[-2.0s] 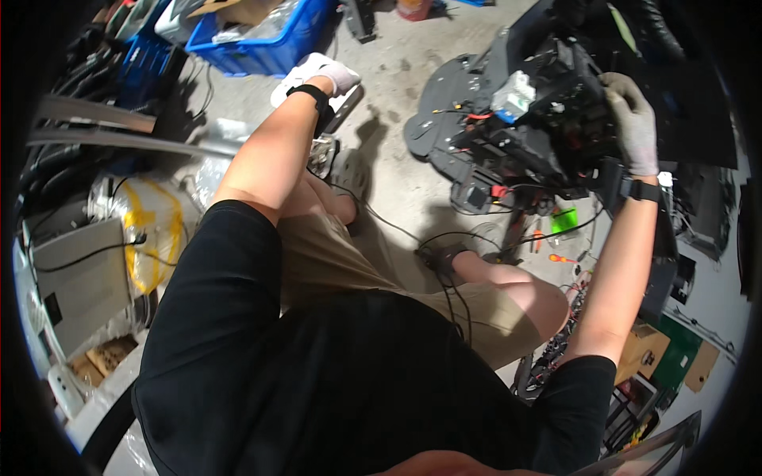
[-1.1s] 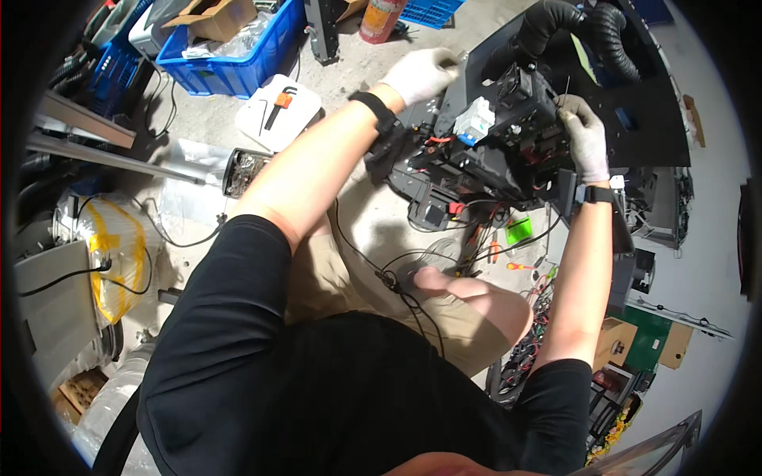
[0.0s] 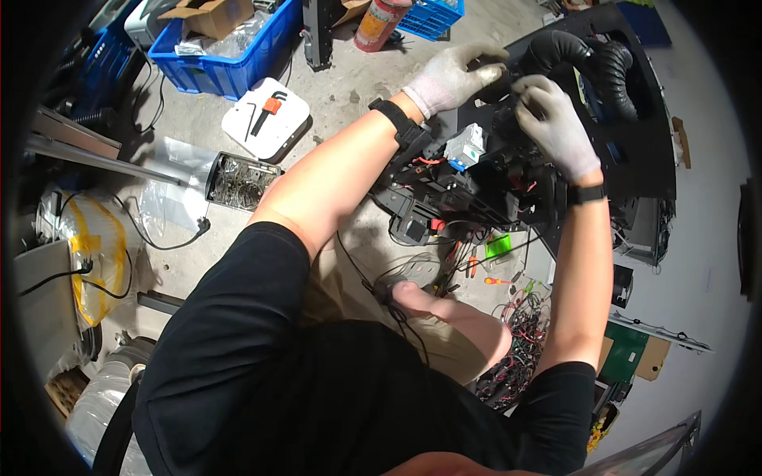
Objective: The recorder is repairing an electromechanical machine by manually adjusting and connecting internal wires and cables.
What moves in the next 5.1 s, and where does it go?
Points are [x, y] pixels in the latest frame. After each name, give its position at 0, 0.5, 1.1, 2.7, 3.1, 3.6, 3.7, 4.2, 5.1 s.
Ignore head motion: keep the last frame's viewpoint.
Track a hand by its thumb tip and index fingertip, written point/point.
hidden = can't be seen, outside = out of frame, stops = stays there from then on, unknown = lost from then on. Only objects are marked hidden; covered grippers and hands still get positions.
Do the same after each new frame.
small thin metal hex key: [514, 90] [473, 90] [473, 92] hidden hidden hidden hidden hidden [480, 98]
left hand: [495, 71]/[500, 58] [470, 79]/[466, 82] [471, 80]/[467, 83] [466, 98]/[466, 94] [467, 96]/[467, 110] [471, 95]/[466, 111] [474, 96]/[469, 110] [473, 87]/[466, 100] [474, 93]/[466, 87]
right hand: [523, 110]/[526, 106] [502, 101]/[501, 97] [502, 99]/[503, 94] [545, 151]/[556, 129] [537, 146]/[551, 122] [486, 98]/[489, 96] [490, 100]/[493, 101] [496, 103]/[496, 103] [489, 102]/[491, 97]

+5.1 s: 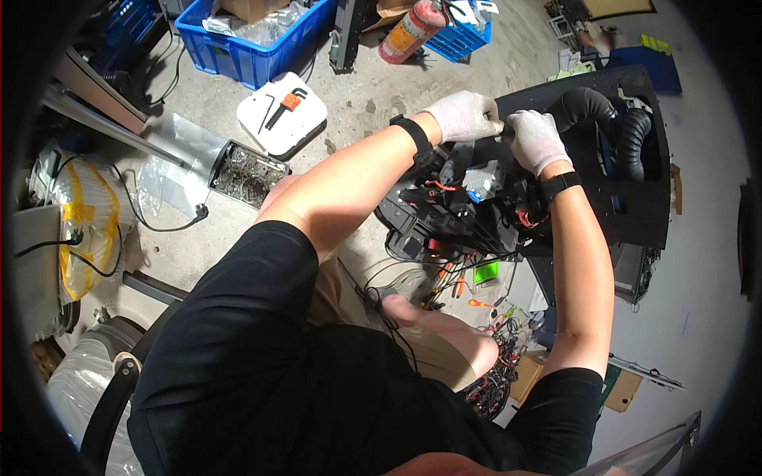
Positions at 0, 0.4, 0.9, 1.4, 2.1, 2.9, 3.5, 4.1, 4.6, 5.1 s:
left hand: [497, 128]/[489, 120] [496, 135]/[496, 121] [502, 123]/[493, 114] [506, 124]/[495, 130] [506, 124]/[490, 113] [494, 133]/[491, 124] [494, 116]/[491, 134] [508, 118]/[498, 126] [506, 114]/[491, 119] [499, 117]/[496, 131]

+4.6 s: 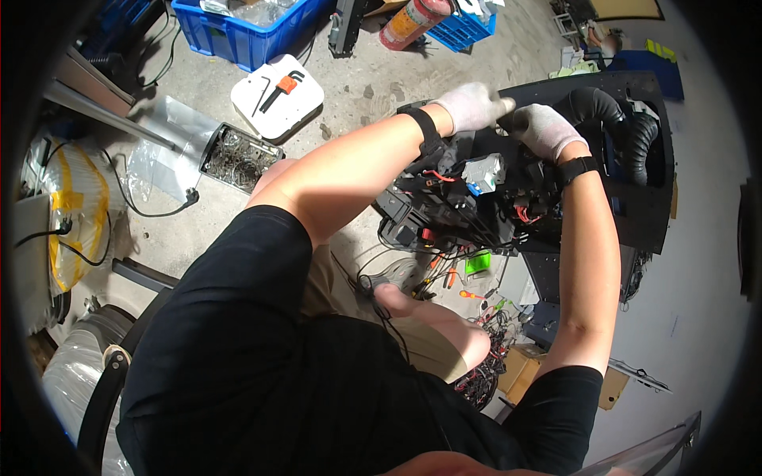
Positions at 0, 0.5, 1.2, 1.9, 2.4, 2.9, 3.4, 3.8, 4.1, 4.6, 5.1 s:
small thin metal hex key: hidden hidden hidden hidden hidden [527, 128] [525, 132] [524, 135] [510, 136] hidden hidden
left hand: [510, 107]/[494, 110] [502, 109]/[497, 122] [514, 107]/[497, 118] [531, 171]/[521, 140] [523, 147]/[514, 150] [526, 128]/[507, 139] [518, 136]/[500, 143] [523, 142]/[503, 143] [509, 152]/[498, 152] [517, 159]/[498, 142] [510, 139]/[497, 125]
right hand: [515, 133]/[511, 128] [512, 133]/[509, 129] [514, 132]/[514, 128] [573, 133]/[570, 135] [566, 155]/[558, 155] [567, 155]/[559, 155] [570, 161]/[562, 161] [550, 130]/[547, 122] [517, 126]/[514, 119] stops

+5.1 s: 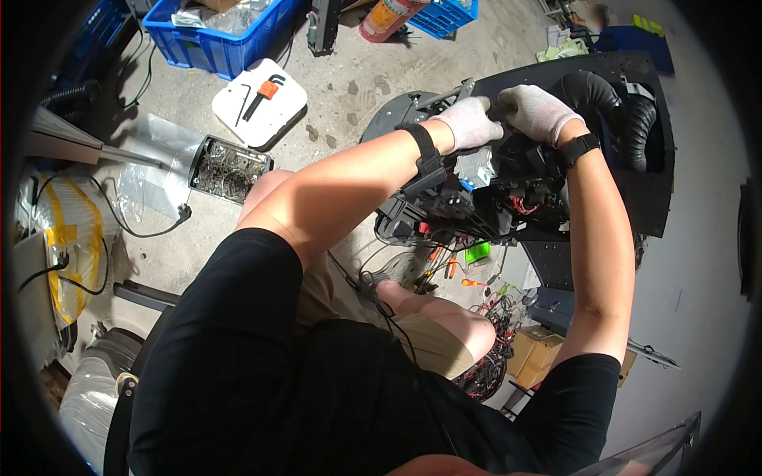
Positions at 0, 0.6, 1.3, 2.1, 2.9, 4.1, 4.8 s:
left hand: [502, 130]/[488, 115] [496, 96]/[488, 104] [505, 101]/[490, 100] [498, 101]/[478, 97] [496, 110]/[488, 117] [493, 96]/[475, 105] [503, 109]/[489, 104]

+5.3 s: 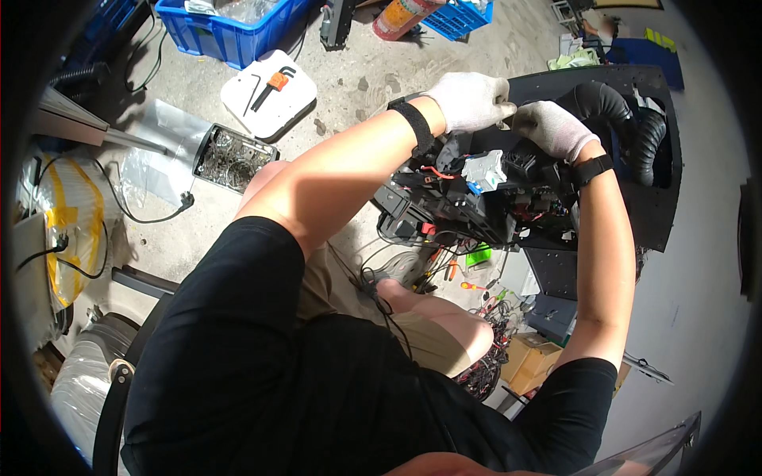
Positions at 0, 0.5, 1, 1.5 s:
left hand: [512, 103]/[494, 101] [511, 108]/[494, 100] [513, 107]/[495, 107] [532, 171]/[504, 124]

